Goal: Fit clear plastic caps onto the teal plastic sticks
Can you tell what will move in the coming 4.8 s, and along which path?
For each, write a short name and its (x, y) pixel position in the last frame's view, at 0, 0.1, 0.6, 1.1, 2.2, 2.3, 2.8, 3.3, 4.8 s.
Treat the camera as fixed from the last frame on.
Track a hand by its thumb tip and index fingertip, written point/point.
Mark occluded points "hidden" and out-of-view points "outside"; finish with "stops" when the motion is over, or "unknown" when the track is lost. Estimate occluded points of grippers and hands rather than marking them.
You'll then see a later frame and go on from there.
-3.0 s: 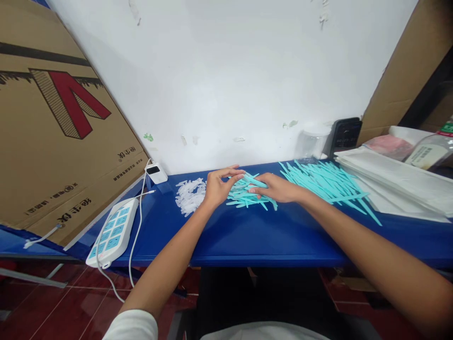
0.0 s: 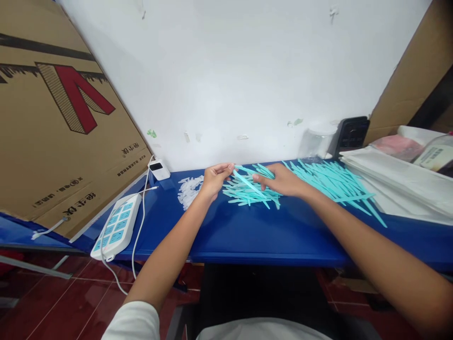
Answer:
bunch of teal plastic sticks: (253, 178) (253, 176) (252, 167) (255, 168) (256, 182) (255, 184) (249, 176) (251, 173) (255, 164)
left hand: (236, 166)/(235, 166) (232, 164)/(232, 164) (229, 163)/(227, 163) (233, 167)/(231, 169) (259, 183)/(257, 189) (260, 182)/(258, 194) (240, 165)/(237, 184) (241, 166)/(240, 179) (245, 170)/(243, 183)
right hand: (253, 177)/(262, 188) (253, 180)/(264, 191) (259, 169)/(263, 181) (263, 165)/(266, 176) (252, 194)/(247, 178) (251, 197)/(245, 180) (255, 175)/(261, 183) (257, 167)/(264, 178) (262, 161)/(263, 171)

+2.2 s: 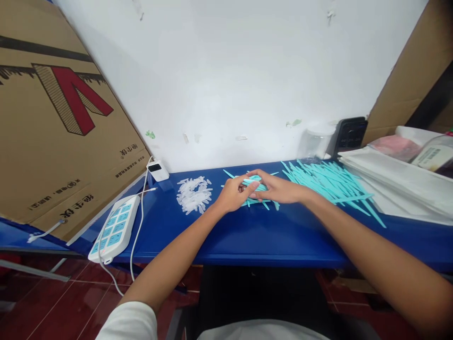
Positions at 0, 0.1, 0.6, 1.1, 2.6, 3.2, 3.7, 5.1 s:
bunch of teal plastic sticks: (255, 183) (254, 185) (248, 177) (249, 174) (254, 165) (258, 163) (258, 164) (265, 160)
clear plastic cap: hidden hidden hidden hidden hidden hidden (216, 181) (238, 171)
left hand: (258, 184)/(256, 190) (258, 183)/(257, 196) (239, 167)/(235, 185) (240, 168)/(239, 181) (244, 171)/(242, 184) (211, 187)/(206, 185) (222, 181)/(217, 181) (237, 175)/(236, 170)
right hand: (251, 195)/(246, 179) (250, 199)/(244, 181) (254, 177)/(260, 185) (256, 168)/(263, 179) (261, 162)/(262, 172) (264, 160)/(266, 170) (263, 162)/(265, 170) (269, 156)/(271, 166)

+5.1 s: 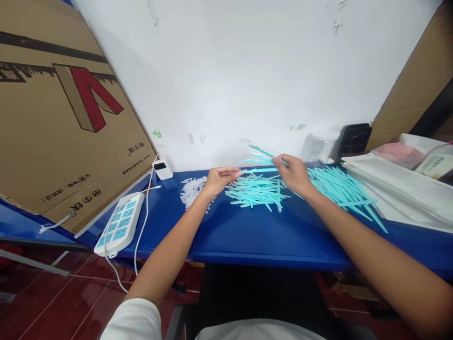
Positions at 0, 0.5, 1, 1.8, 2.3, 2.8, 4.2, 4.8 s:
bunch of teal plastic sticks: (269, 161) (269, 161) (267, 163) (273, 159) (268, 162) (264, 163) (261, 170) (262, 170)
clear plastic cap: hidden hidden hidden hidden (214, 182) (228, 172) (239, 175) (242, 176)
left hand: (241, 175)/(240, 171) (240, 175)/(239, 171) (244, 177)/(243, 174) (208, 181)/(211, 177) (214, 182)/(212, 182) (231, 175)/(228, 176) (239, 176)/(239, 178) (243, 176)/(243, 180)
right hand: (273, 158)/(275, 168) (275, 157)/(276, 165) (272, 159)/(273, 168) (278, 156)/(280, 165) (271, 160)/(273, 170) (269, 162)/(271, 171) (266, 165)/(270, 174) (266, 166)/(269, 175)

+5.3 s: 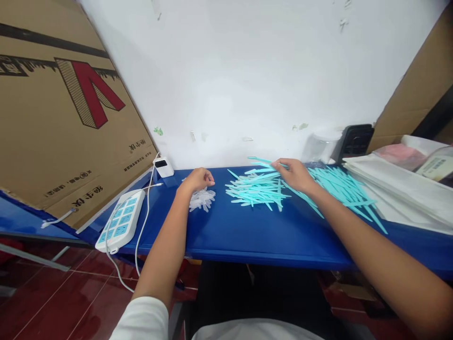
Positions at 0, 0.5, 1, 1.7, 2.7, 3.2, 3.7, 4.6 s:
bunch of teal plastic sticks: (268, 167) (264, 169) (263, 170) (260, 170) (268, 164) (264, 168) (263, 169) (258, 171)
clear plastic cap: hidden (217, 183) (232, 168) (239, 168) hidden hidden hidden hidden
clear plastic cap: hidden hidden hidden hidden hidden (216, 192) (220, 187) (232, 167)
left hand: (214, 184)/(212, 183) (220, 184)/(217, 183) (232, 167)/(230, 165) (238, 169)/(237, 168) (219, 183)/(216, 182) (219, 195)/(214, 192) (222, 189)/(216, 188) (232, 169)/(230, 166)
right hand: (272, 162)/(275, 171) (269, 165)/(277, 175) (267, 166)/(274, 176) (264, 167)/(271, 177) (272, 160)/(277, 171) (267, 165)/(275, 175) (267, 166)/(275, 176) (263, 170)/(274, 179)

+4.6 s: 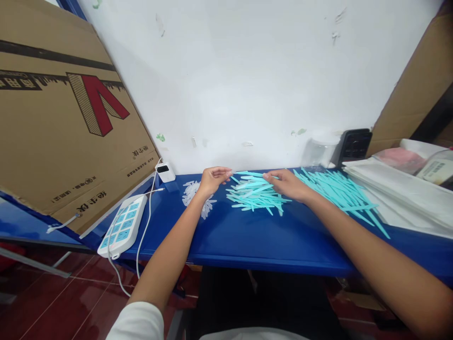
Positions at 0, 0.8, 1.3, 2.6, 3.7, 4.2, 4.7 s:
bunch of teal plastic sticks: (259, 177) (259, 177) (253, 180) (268, 173) (266, 177) hidden hidden
clear plastic cap: hidden hidden hidden hidden (213, 197) (219, 194) (221, 191)
left hand: (234, 174)/(231, 171) (235, 175)/(233, 171) (239, 180)/(239, 176) (215, 191)/(212, 190) (213, 207)/(213, 196) (221, 198)/(217, 194) (221, 194)/(218, 193)
right hand: (263, 175)/(275, 184) (264, 175)/(276, 184) (263, 179)/(273, 187) (269, 171)/(279, 182) (267, 177)/(270, 185) (294, 170)/(300, 172) (296, 193)/(314, 192)

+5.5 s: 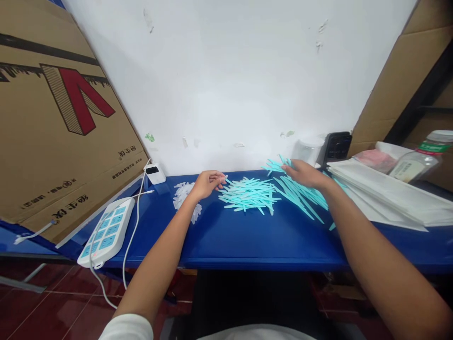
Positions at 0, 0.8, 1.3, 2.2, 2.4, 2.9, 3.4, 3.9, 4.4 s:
bunch of teal plastic sticks: (287, 172) (272, 176) (268, 177) (269, 176) (266, 178) (265, 176) (269, 173) (264, 177) (263, 179)
clear plastic cap: (224, 177) (230, 177) (227, 177) (233, 180) (234, 183) hidden hidden hidden hidden
clear plastic cap: hidden hidden hidden hidden hidden hidden (214, 206) (217, 199) (229, 178)
left hand: (226, 179)/(225, 179) (233, 178)/(232, 182) (235, 179)/(232, 181) (234, 176)/(235, 181) (237, 178)/(237, 185) (235, 181)/(238, 177) (212, 193)/(218, 188) (219, 203)/(216, 199) (231, 180)/(231, 178)
right hand: (280, 167)/(289, 172) (260, 175)/(274, 180) (258, 176)/(269, 183) (259, 177)/(272, 182) (257, 180)/(269, 184) (257, 177)/(266, 182) (259, 174)/(269, 180) (257, 180)/(268, 185) (256, 184)/(264, 188)

